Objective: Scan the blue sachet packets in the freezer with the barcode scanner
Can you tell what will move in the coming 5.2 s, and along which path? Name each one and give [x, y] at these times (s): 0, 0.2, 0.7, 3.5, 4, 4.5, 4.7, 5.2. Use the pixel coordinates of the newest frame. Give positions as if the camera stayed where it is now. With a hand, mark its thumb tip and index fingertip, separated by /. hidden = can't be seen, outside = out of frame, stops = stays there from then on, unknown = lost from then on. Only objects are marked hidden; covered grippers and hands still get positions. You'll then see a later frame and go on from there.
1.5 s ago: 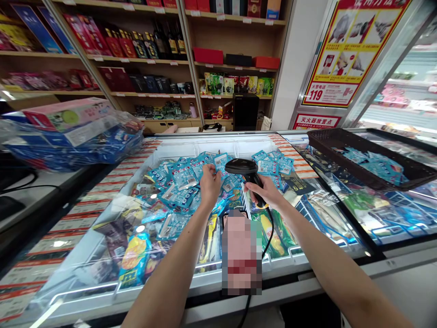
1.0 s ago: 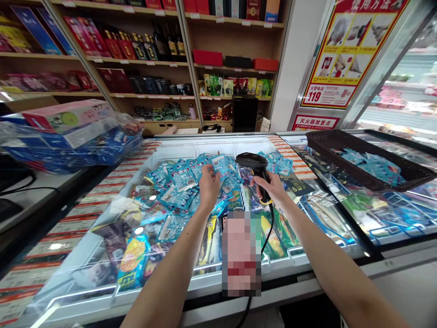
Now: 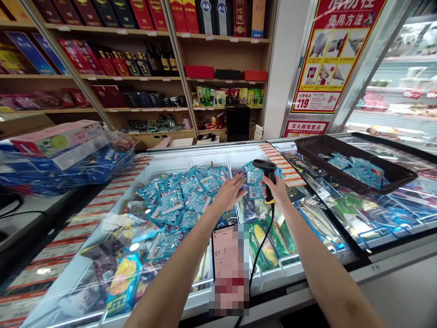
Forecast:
black corded barcode scanner: [268, 171] [268, 170] [267, 170] [239, 187] [256, 175] [265, 171] [266, 170] [268, 168]
blue sachet packet: hidden hidden [246, 179] [206, 178] [208, 175] [204, 181] hidden hidden
left hand: [247, 191]/[248, 180] [256, 193]/[256, 180] [250, 183]/[245, 174] [211, 183]/[209, 186] [208, 180]/[207, 177] [206, 186]/[204, 176] [209, 187]/[210, 177] [246, 182]/[248, 174]
right hand: [264, 177]/[264, 180] [264, 176]/[264, 179] [263, 176]/[264, 180] [239, 201]/[242, 201] [254, 183]/[254, 186] [262, 176]/[261, 180] [263, 176]/[262, 180] [264, 174]/[263, 177]

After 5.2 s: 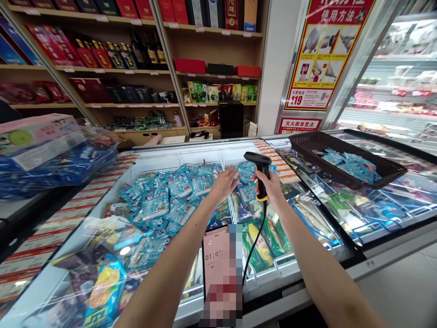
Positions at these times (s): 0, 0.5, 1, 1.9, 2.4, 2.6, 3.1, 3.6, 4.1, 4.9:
black corded barcode scanner: [261, 165] [258, 166] [254, 168] [225, 189] [226, 189] [226, 191] [247, 178] [261, 174] [265, 171] [244, 179]
blue sachet packet: hidden [244, 172] [220, 169] [197, 181] [198, 181] [200, 182] [199, 182] hidden hidden hidden
blue sachet packet: hidden hidden hidden hidden hidden hidden hidden hidden [249, 192] [201, 179]
left hand: [238, 180]/[240, 172] [246, 176]/[249, 169] [221, 170]/[214, 169] [195, 186]/[184, 179] [195, 186]/[185, 178] [196, 185]/[185, 178] [198, 185]/[187, 173] [215, 191]/[220, 185] [252, 195]/[247, 180] [200, 183]/[193, 180]
right hand: [257, 172]/[257, 174] [254, 173]/[255, 176] [251, 176]/[251, 179] [226, 205]/[231, 206] [227, 206]/[232, 207] [227, 207]/[232, 207] [243, 188]/[246, 191] [255, 179]/[257, 183] [261, 176]/[260, 180] [243, 192]/[245, 193]

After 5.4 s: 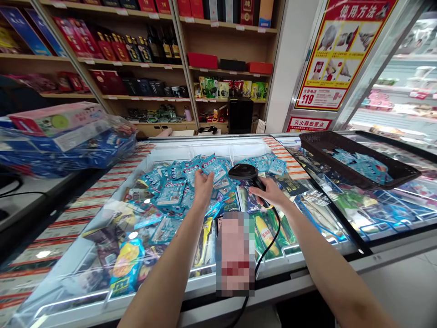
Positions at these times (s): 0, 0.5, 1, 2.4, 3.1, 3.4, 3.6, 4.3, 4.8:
black corded barcode scanner: [248, 175] [245, 178] [245, 177] [274, 160] [252, 172] [248, 174] [249, 174] [259, 167] [289, 160]
blue sachet packet: hidden hidden hidden [248, 163] [219, 165] [220, 166] [221, 166] [220, 166] [212, 167]
left hand: [214, 172]/[206, 170] [214, 172]/[205, 170] [214, 171]/[206, 169] [251, 167]/[243, 159] [216, 167]/[211, 158] unknown
right hand: [250, 189]/[253, 190] [248, 192]/[251, 192] [248, 192]/[250, 192] [270, 167]/[270, 171] [254, 185]/[256, 187] [250, 188]/[254, 189] [251, 188]/[254, 189] [259, 178]/[261, 181] [284, 163]/[284, 168]

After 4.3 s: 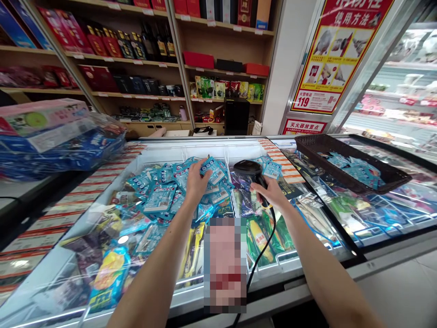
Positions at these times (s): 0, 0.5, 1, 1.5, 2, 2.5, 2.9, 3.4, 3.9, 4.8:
black corded barcode scanner: [253, 172] [284, 165] [291, 160] [292, 159] [286, 163] [282, 174] [278, 183] [267, 183] [243, 182] [239, 187]
blue sachet packet: hidden hidden hidden hidden hidden [251, 185] [249, 188] [218, 178] stops
left hand: [210, 171]/[207, 160] [199, 172]/[201, 162] [241, 170]/[239, 161] [278, 164]/[272, 156] [271, 178]/[267, 172] [251, 188]/[247, 176] [250, 190]/[245, 182] [218, 185]/[210, 178] stops
right hand: [253, 184]/[255, 187] [279, 169]/[279, 173] [288, 164]/[286, 168] [289, 163]/[287, 168] [283, 166]/[282, 172] [278, 180]/[276, 184] [275, 191]/[273, 193] [265, 192]/[264, 196] [242, 196]/[245, 199] [238, 203]/[240, 204]

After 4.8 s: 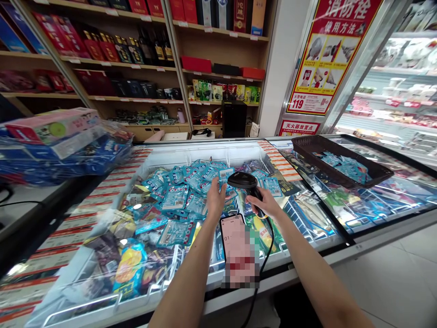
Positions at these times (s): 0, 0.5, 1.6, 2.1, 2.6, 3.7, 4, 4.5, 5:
black corded barcode scanner: [247, 184] [262, 178] [273, 174] [274, 174] [271, 173] [256, 180] [255, 181] [267, 174] [281, 170]
blue sachet packet: [226, 178] hidden [211, 180] hidden hidden hidden hidden hidden hidden
blue sachet packet: hidden hidden [250, 183] [250, 183] [234, 175] [230, 174] [230, 174] [229, 175] [223, 176]
right hand: [248, 197]/[249, 199] [260, 187]/[259, 190] [272, 179]/[270, 183] [272, 178]/[270, 181] [269, 179]/[268, 183] [257, 193]/[255, 193] [257, 194]/[255, 194] [265, 183]/[265, 187] [279, 175]/[279, 179]

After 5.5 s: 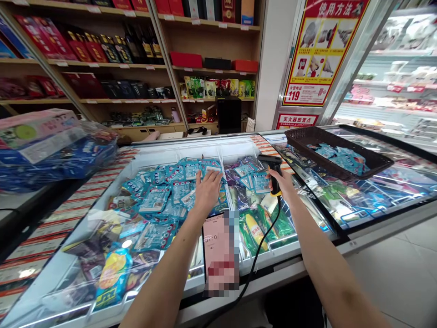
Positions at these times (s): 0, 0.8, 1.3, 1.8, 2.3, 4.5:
black corded barcode scanner: [272, 166] [269, 165] [250, 172] [247, 177] [252, 171] [248, 176]
blue sachet packet: [246, 169] [249, 170] [221, 171] [220, 172] [219, 172] hidden
left hand: [220, 183]/[225, 175] [246, 175]/[243, 169] [215, 173]/[208, 170] stops
right hand: [270, 170]/[271, 174] [266, 170]/[265, 173] [252, 186]/[254, 187] [250, 191]/[253, 191] [253, 185]/[256, 187] [251, 190]/[253, 191]

